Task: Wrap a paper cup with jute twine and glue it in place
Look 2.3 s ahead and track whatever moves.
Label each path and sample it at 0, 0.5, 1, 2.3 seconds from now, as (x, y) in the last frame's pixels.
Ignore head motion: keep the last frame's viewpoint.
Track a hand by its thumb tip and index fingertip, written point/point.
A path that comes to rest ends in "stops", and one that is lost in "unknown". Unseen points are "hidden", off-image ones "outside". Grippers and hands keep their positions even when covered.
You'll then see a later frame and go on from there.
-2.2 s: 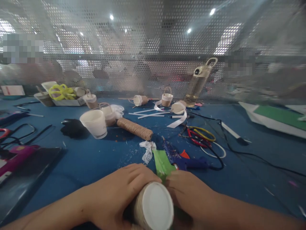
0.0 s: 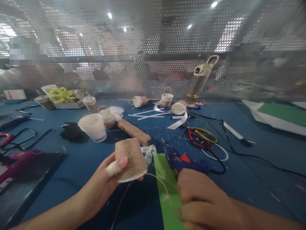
twine-wrapped paper cup: (130, 160) (125, 171) (146, 204) (134, 170)
blue hot glue gun: (183, 162) (178, 162) (180, 163) (217, 208)
jute twine strand: (160, 181) (145, 185) hidden hidden
left hand: (129, 154)/(136, 151) (113, 165)/(132, 156) (129, 221)/(159, 184) (125, 163)/(142, 153)
right hand: (184, 225)/(181, 222) (185, 164)/(170, 154) (191, 170)/(177, 160) (185, 201)/(202, 200)

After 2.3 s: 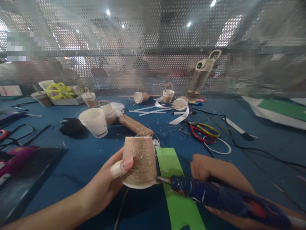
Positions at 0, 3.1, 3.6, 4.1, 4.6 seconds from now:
twine-wrapped paper cup: (139, 162) (140, 162) (138, 160) (134, 155) (136, 156)
blue hot glue gun: (225, 199) (217, 215) (207, 200) (199, 187) (180, 159)
jute twine strand: hidden (147, 191) (147, 189) (145, 182) (148, 182)
left hand: (130, 154)/(146, 146) (133, 152)/(140, 143) (133, 149)/(141, 143) (127, 147)/(133, 140) (131, 146)/(137, 138)
right hand: (193, 193)/(210, 191) (191, 173)/(200, 189) unknown

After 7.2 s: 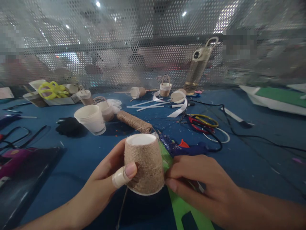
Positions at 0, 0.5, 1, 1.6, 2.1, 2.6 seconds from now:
twine-wrapped paper cup: (144, 164) (143, 162) (144, 163) (144, 162) (145, 165) (147, 171)
left hand: (132, 160)/(141, 140) (135, 154)/(142, 138) (135, 156)/(143, 143) (146, 157)/(146, 142) (147, 161)/(148, 146) (149, 172)/(148, 147)
right hand: (170, 178)/(176, 194) (166, 178)/(172, 190) (165, 176)/(171, 187) (165, 177)/(172, 188) (165, 182)/(169, 191) (164, 191)/(162, 198)

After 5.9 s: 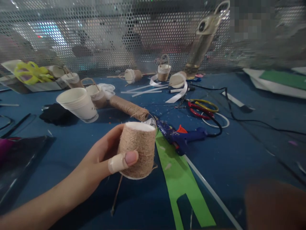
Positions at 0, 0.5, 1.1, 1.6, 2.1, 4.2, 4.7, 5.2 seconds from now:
twine-wrapped paper cup: (137, 150) (136, 151) (128, 136) (128, 136) (127, 137) (127, 144) stops
blue hot glue gun: (179, 137) (179, 137) (179, 137) (177, 137) (183, 143) hidden hidden (204, 182)
jute twine strand: (155, 167) (153, 168) (148, 154) (148, 153) (149, 152) (147, 149) (149, 144) (149, 150)
left hand: (136, 148)/(139, 128) (143, 148)/(142, 130) (128, 131)/(132, 119) (127, 127)/(134, 118) (124, 128)/(133, 119) (122, 121)/(125, 114) (124, 123)/(123, 114) (126, 125)/(122, 114)

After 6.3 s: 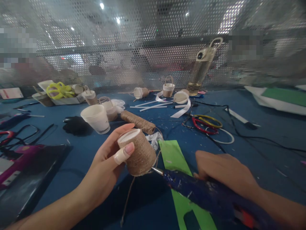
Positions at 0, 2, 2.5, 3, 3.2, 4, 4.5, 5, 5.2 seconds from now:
twine-wrapped paper cup: (137, 152) (145, 163) (144, 161) (144, 161) (144, 161) (144, 162) stops
blue hot glue gun: hidden hidden hidden hidden (221, 197) (216, 193) (215, 193) (215, 196) (216, 197)
jute twine strand: (157, 160) (156, 186) stops
left hand: (135, 138)/(133, 127) (151, 153)/(147, 142) (148, 149)/(145, 141) (148, 148)/(145, 140) (149, 149)/(145, 141) (147, 152)/(146, 143) (151, 153)/(147, 145) (153, 154)/(148, 147) (154, 155)/(148, 147)

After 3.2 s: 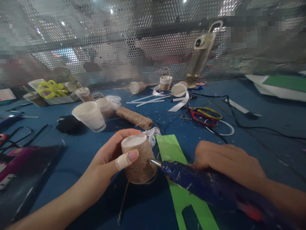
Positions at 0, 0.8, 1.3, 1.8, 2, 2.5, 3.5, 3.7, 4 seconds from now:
blue hot glue gun: (220, 191) (214, 188) (214, 188) (214, 190) (215, 191) (216, 195) (213, 194) (215, 194) (217, 197)
left hand: (142, 145)/(140, 137) (142, 149)/(142, 140) (145, 149)/(142, 141) (148, 150)/(143, 143) (148, 151)/(144, 143) (149, 153)/(145, 144) (148, 151)/(144, 143) (146, 148)/(143, 141) (142, 145)/(142, 139)
right hand: (197, 163)/(203, 176) (193, 175)/(201, 174) (192, 174)/(197, 174) (202, 161)/(196, 174) (198, 162)/(196, 175) (197, 167)/(194, 177) (194, 178)/(194, 177) (194, 178)/(194, 176) (195, 172)/(202, 181)

